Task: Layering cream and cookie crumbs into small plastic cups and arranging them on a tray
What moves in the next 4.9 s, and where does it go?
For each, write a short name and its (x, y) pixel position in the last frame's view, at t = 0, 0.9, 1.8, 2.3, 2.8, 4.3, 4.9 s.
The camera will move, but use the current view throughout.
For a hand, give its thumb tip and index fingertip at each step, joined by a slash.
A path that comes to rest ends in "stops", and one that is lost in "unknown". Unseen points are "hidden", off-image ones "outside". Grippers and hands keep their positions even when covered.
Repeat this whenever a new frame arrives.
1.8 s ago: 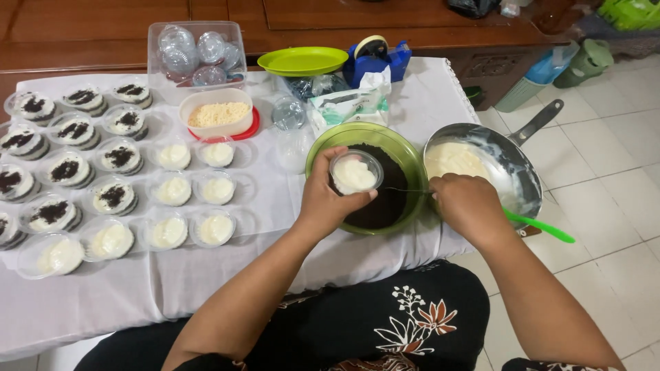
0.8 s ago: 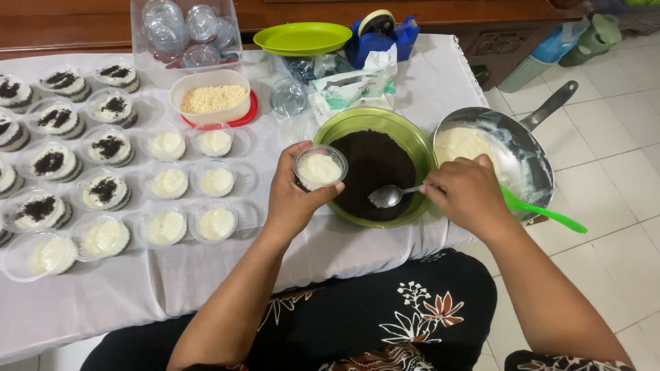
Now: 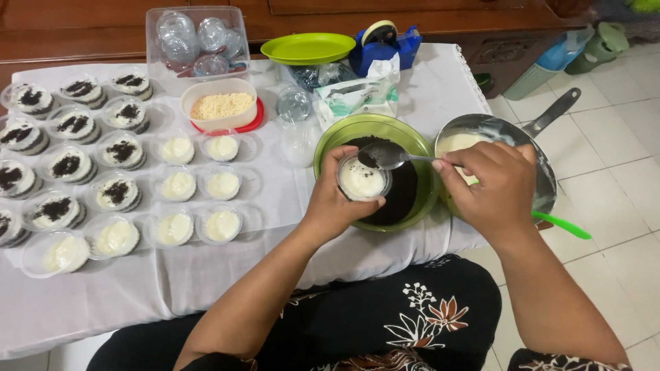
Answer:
clear plastic dessert cup: (364, 178) (367, 181) (349, 179) (18, 233) outside outside outside
clear plastic dessert cup: (59, 254) (59, 254) (59, 254) (59, 254) (59, 254) (36, 223) (279, 178)
metal spoon: (408, 158) (411, 160) (452, 150) (392, 186) (408, 169) (385, 161) (376, 177)
left hand: (377, 203)/(354, 151) (379, 206)/(360, 154) (365, 205)/(344, 149) (111, 215)/(15, 180) outside (68, 243)/outside (299, 207)/(269, 150)
right hand: (441, 161)/(446, 165) (443, 165)/(451, 167) (475, 171)/(481, 167) (418, 198)/(422, 197) (437, 191)/(427, 174) (410, 169)/(406, 160) (401, 186)/(397, 182)

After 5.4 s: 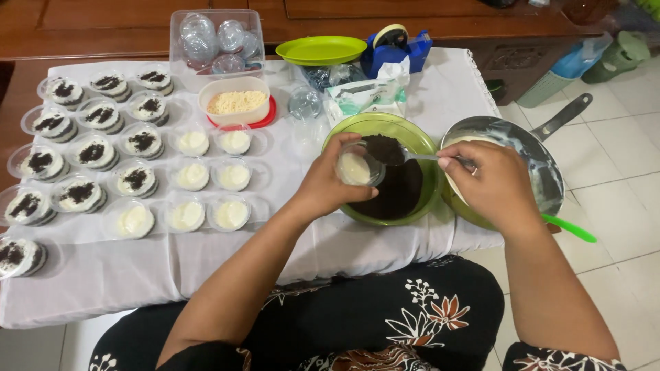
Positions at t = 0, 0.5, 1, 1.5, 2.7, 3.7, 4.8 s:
clear plastic dessert cup: (359, 167) (374, 167) (379, 175) (376, 170) (371, 168) (372, 170) (367, 153)
metal spoon: (412, 156) (415, 145) (406, 168) (407, 166) (405, 165) (410, 166) (425, 176)
left hand: (376, 195)/(358, 139) (380, 189)/(374, 139) (377, 205)/(379, 138) (383, 194)/(363, 132) (385, 183)/(361, 140) (387, 186)/(360, 147) (386, 179)/(365, 127)
right hand: (444, 164)/(443, 160) (450, 158)/(459, 159) (437, 178)/(444, 176) (433, 176)/(435, 176) (433, 172)/(435, 173) (435, 175)/(438, 176) (443, 181)/(442, 183)

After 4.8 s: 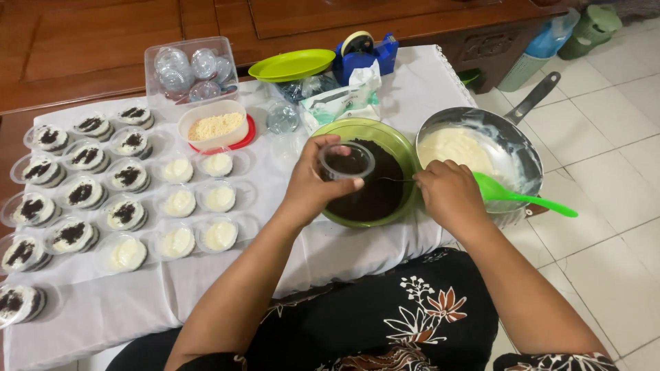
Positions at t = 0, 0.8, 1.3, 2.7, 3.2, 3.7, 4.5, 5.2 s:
clear plastic dessert cup: (345, 163) (373, 185) (373, 186) (474, 145) (467, 146) stops
metal spoon: (396, 180) (427, 179) stops
green plastic serving spoon: (519, 197) (519, 189) (511, 194) (555, 136) (546, 133) (540, 133) (538, 134) (531, 135)
left hand: (361, 187)/(337, 138) (389, 215)/(368, 149) (388, 217)/(372, 159) (477, 175)/(477, 124) (473, 170)/(468, 127) (474, 168)/(462, 130) (467, 175)/(466, 122) (470, 176)/(467, 123)
right hand: (422, 182)/(421, 184) (534, 192)/(519, 188) (517, 197)/(517, 200) (560, 151)/(572, 149) (555, 147)/(568, 147) (550, 147)/(563, 148) (556, 153)/(561, 155) (549, 155)/(557, 156)

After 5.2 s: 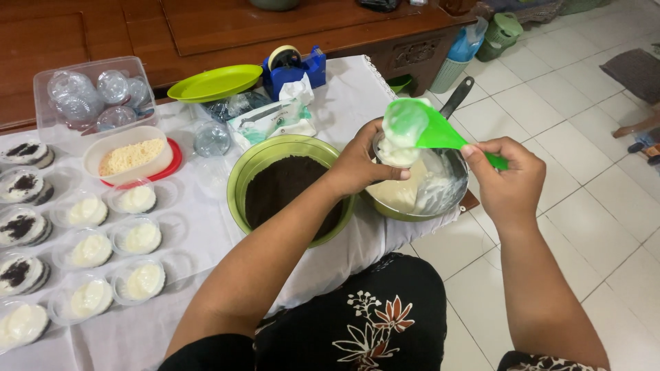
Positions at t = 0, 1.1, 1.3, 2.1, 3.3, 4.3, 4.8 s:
clear plastic dessert cup: (395, 150) (265, 191) (261, 201) (249, 187) (265, 193) (269, 197) (203, 223)
metal spoon: (369, 183) (369, 183) (348, 185) (351, 200) (329, 173) (337, 172) (336, 189)
green plastic serving spoon: (449, 135) (447, 200) stops
left hand: (403, 177)/(395, 125) (289, 204)/(258, 172) (296, 224)/(257, 170) (284, 203)/(243, 164) (295, 213)/(261, 170) (297, 217)/(266, 171) (238, 243)/(206, 192)
right hand: (469, 150)/(475, 150) (389, 187)/(394, 176) (361, 190)/(362, 184) (358, 195)/(362, 193) (338, 174)/(345, 172) (346, 176)/(355, 178) (345, 194)/(351, 195)

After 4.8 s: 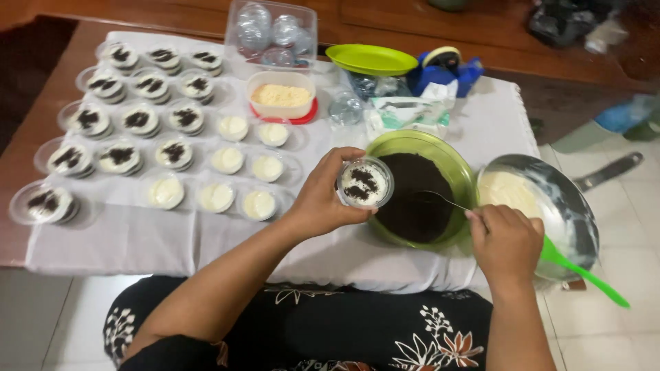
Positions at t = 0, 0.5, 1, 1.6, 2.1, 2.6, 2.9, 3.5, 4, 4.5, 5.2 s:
clear plastic dessert cup: (364, 183) (69, 198) (82, 202) hidden hidden (122, 202) stops
clear plastic dessert cup: (164, 192) (164, 192) (164, 192) (164, 192) (149, 186) (219, 181) (305, 187) (358, 173) (400, 178) (409, 177) (421, 187)
metal spoon: (450, 202) (432, 204) (442, 202) (444, 203) (431, 186) (405, 189) (451, 173) (437, 206) (470, 183) (474, 174) (456, 196)
left hand: (367, 213)/(361, 156) (115, 200)/(51, 172) (118, 201)/(57, 189) (155, 205)/(102, 164) (166, 203)/(121, 164) (243, 209)/(212, 151) (314, 220)/(307, 159) (376, 201)/(359, 147) (411, 207)/(405, 153) (426, 195)/(411, 155) (432, 222)/(432, 156)
right hand: (473, 212)/(479, 216) (457, 216)/(465, 218) (466, 214)/(473, 216) (467, 216)/(475, 219) (456, 199)/(456, 191) (425, 186)/(420, 184) (476, 176)/(473, 178) (461, 219)/(458, 215) (505, 197)/(505, 195) (501, 189)/(514, 198) (489, 206)/(497, 206)

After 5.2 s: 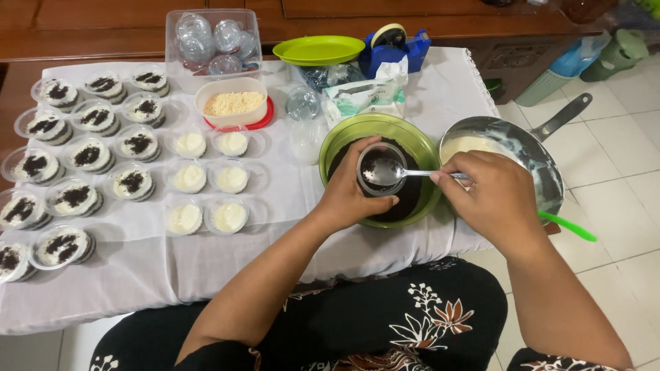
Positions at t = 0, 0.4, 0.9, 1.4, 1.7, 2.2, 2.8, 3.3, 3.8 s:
metal spoon: (408, 173) (405, 170) (404, 170) (401, 167) (399, 167) (397, 169) (419, 158) (414, 174) (408, 178)
left hand: (392, 203)/(379, 138) (394, 189)/(368, 142) (396, 182)/(368, 141) (394, 182)/(360, 146) (381, 185)/(349, 128) (384, 185)/(352, 130) (386, 194)/(366, 139) (392, 196)/(371, 148) (388, 195)/(364, 142)
right hand: (441, 176)/(449, 175) (435, 178)/(441, 178) (434, 175)/(439, 176) (433, 174)/(439, 175) (430, 174)/(437, 176) (427, 176)/(434, 177) (458, 165)/(468, 168) (450, 174)/(460, 178) (443, 183)/(451, 183)

